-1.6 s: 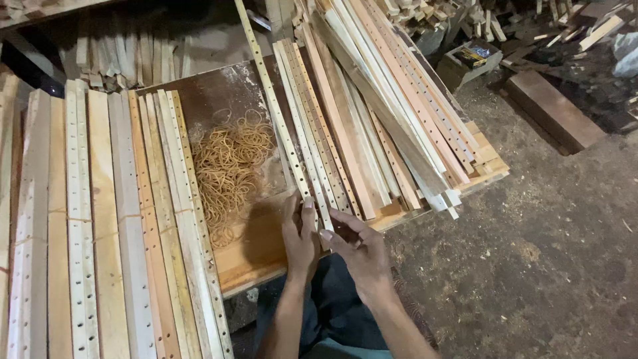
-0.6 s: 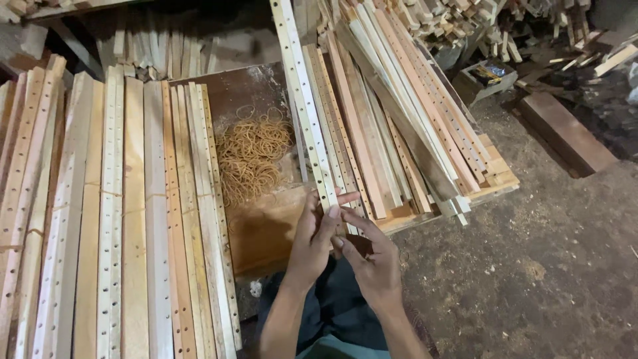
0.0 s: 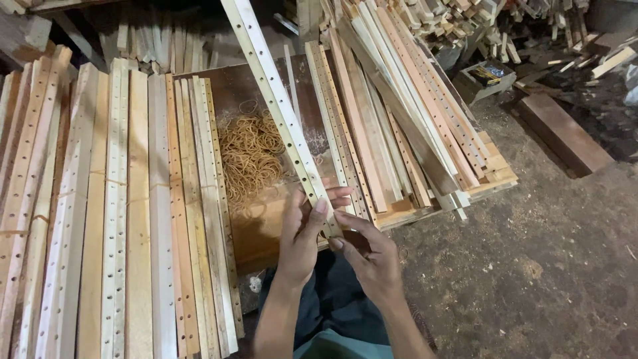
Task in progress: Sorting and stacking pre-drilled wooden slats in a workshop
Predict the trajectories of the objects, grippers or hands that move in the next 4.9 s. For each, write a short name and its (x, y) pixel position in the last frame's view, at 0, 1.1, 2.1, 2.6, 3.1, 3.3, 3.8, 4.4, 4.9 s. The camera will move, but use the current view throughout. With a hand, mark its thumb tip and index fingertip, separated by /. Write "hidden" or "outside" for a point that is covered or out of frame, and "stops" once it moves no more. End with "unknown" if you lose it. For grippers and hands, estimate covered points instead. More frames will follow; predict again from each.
pale cream drilled slat bundle: (278, 108) (263, 313) (296, 244) (285, 242) (309, 249) (302, 247) (289, 246) (311, 243) (316, 237)
tan rubber band: hidden hidden hidden hidden (347, 202) (323, 217) (309, 236) (324, 229) (316, 231)
left hand: (323, 201)/(329, 183) (336, 307)/(354, 311) (303, 258)/(301, 255) (305, 253)/(278, 208) (326, 264)/(315, 248) (319, 259)/(306, 257) (305, 256)/(309, 249) (320, 257)/(315, 243) (325, 266)/(318, 230)
right hand: (337, 241)/(336, 216) (312, 221)/(302, 203) (320, 217)/(312, 204) (325, 212)/(325, 212) (321, 212)/(322, 210) (328, 237)/(320, 229) (327, 266)/(325, 269) (323, 233)/(321, 198) (313, 233)/(313, 199)

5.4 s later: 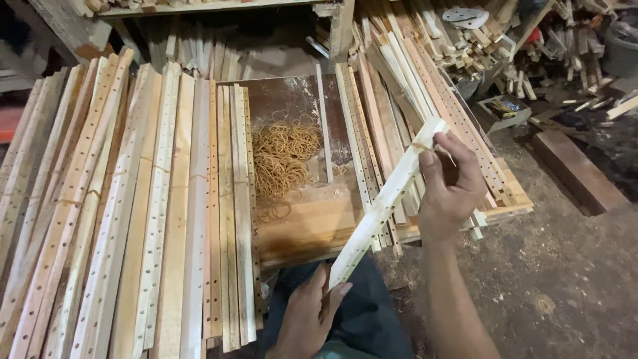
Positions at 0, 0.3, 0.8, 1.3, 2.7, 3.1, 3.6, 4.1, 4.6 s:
pale cream drilled slat bundle: (361, 239) (360, 233) (358, 204) (350, 184) (231, 206) (139, 227) (109, 166) stops
tan rubber band: (422, 147) (409, 142) (387, 152) (339, 224) hidden hidden (104, 172) stops
left hand: (348, 287)/(339, 288) (347, 287)/(331, 294) (348, 260)/(341, 260) (328, 222)/(339, 200) (245, 253)/(265, 266) (147, 267)/(158, 231) (124, 268)/(121, 233) (247, 224)/(260, 205) (371, 213)/(372, 203)
right hand: (426, 154)/(437, 141) (421, 147)/(422, 143) (397, 157)/(400, 141) (346, 236)/(340, 249) (191, 152)/(213, 129) (99, 156)/(123, 133) (102, 166)/(101, 161) (243, 166)/(239, 161) (382, 194)/(371, 185)

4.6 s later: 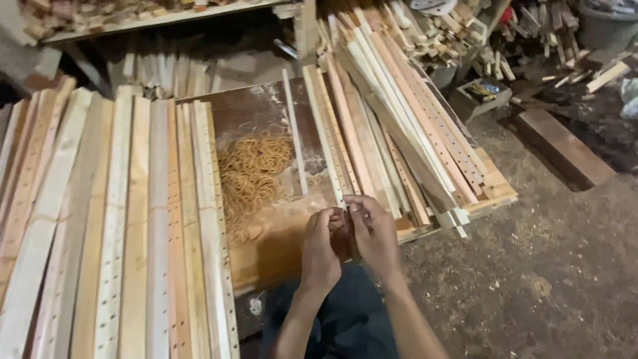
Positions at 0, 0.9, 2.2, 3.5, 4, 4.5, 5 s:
cream and tan drilled slat bundle: (326, 140) (315, 142) (305, 138) (295, 136) (255, 136) (167, 265) (251, 323)
left hand: (343, 226)/(345, 214) (335, 234)/(317, 193) (313, 216)/(322, 206) (326, 223)/(331, 213) (310, 221)/(317, 221) (312, 263)/(292, 296) (293, 325)/(291, 294)
right hand: (352, 205)/(341, 196) (320, 211)/(327, 185) (341, 233)/(337, 217) (327, 238)/(331, 218) (328, 259)/(330, 232) (366, 248)/(366, 237) (322, 243)/(324, 210)

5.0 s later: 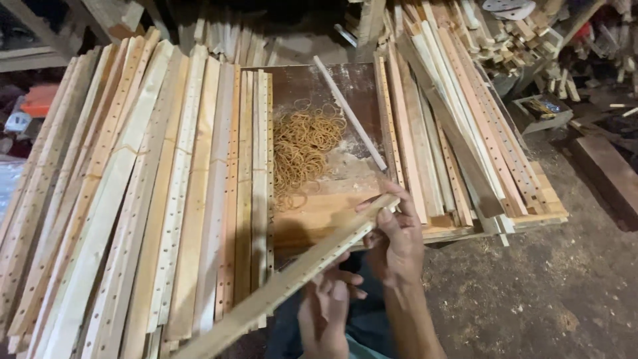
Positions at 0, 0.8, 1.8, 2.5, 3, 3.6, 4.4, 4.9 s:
cream and tan drilled slat bundle: (289, 279) (340, 249) (349, 255) (365, 278) (361, 262) (343, 231) (334, 204) (358, 223)
tan rubber band: hidden hidden hidden hidden hidden (357, 182) (357, 222) (391, 205)
left hand: (337, 283)/(336, 257) (349, 280)/(331, 245) (351, 269)/(358, 252) (362, 290)/(352, 297) (357, 275)/(355, 283) (338, 234)/(331, 267) (333, 219)/(338, 233) (356, 240)/(352, 241)
right hand: (381, 213)/(383, 185) (364, 222)/(367, 192) (371, 222)/(375, 197) (334, 199)/(329, 191) (297, 200)/(298, 203) (370, 174)/(362, 176) (362, 254)/(366, 262) (402, 198)/(400, 178)

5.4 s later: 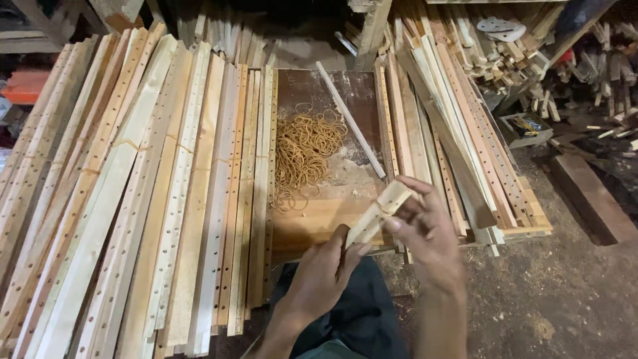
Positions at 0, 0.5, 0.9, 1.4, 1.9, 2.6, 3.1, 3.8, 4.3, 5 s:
cream and tan drilled slat bundle: (365, 227) (386, 224) (378, 218) (378, 187) (381, 164) (204, 181) (28, 226) outside (213, 38) (213, 38)
tan rubber band: (384, 209) (445, 161) (434, 153) (375, 196) (365, 197) (234, 146) (150, 137) (41, 126) hidden hidden
left hand: (366, 248)/(354, 247) (365, 270)/(349, 270) (363, 268)/(348, 255) (369, 248)/(353, 244) (345, 245)/(345, 260) (234, 322)/(205, 269) (29, 287)/(23, 257) (43, 270)/(5, 242) (176, 290)/(182, 263) (407, 224)/(402, 203)
right hand: (388, 222)/(399, 182) (448, 170)/(460, 160) (444, 154)/(443, 155) (381, 205)/(380, 210) (373, 205)/(369, 208) (234, 166)/(247, 139) (66, 140)/(79, 122) (75, 156)/(72, 153) (233, 174)/(228, 164) (411, 232)/(409, 219)

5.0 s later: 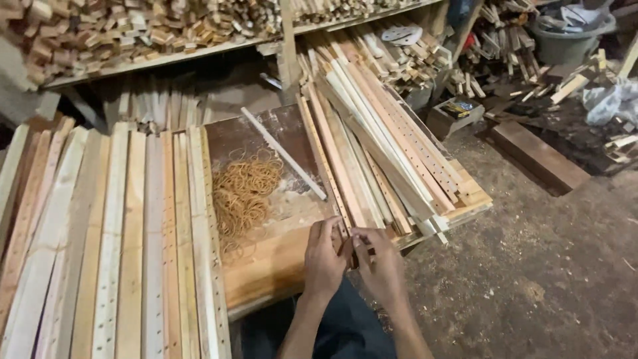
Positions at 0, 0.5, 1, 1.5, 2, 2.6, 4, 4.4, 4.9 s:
pink drilled wooden slat: (336, 160) (336, 160) (336, 160) (345, 166) (321, 166) (320, 166) (320, 172) stops
peach drilled wooden slat: (390, 197) (390, 197) (390, 197) (390, 197) (390, 197) (390, 197) (383, 182) (374, 169) (352, 168)
left hand: (351, 238)/(342, 220) (346, 234)/(337, 220) (347, 230)/(334, 218) (343, 229)/(332, 221) (337, 226)/(337, 220) (323, 212)/(324, 197) (346, 225)/(341, 207) (346, 222)/(340, 207) (342, 218)/(341, 208)
right hand: (358, 244)/(354, 232) (360, 242)/(354, 228) (360, 231)/(366, 218) (381, 237)/(377, 219) (354, 260)/(350, 235) (358, 251)/(352, 228) (400, 234)/(400, 218) (393, 228)/(396, 214) (363, 233)/(363, 223)

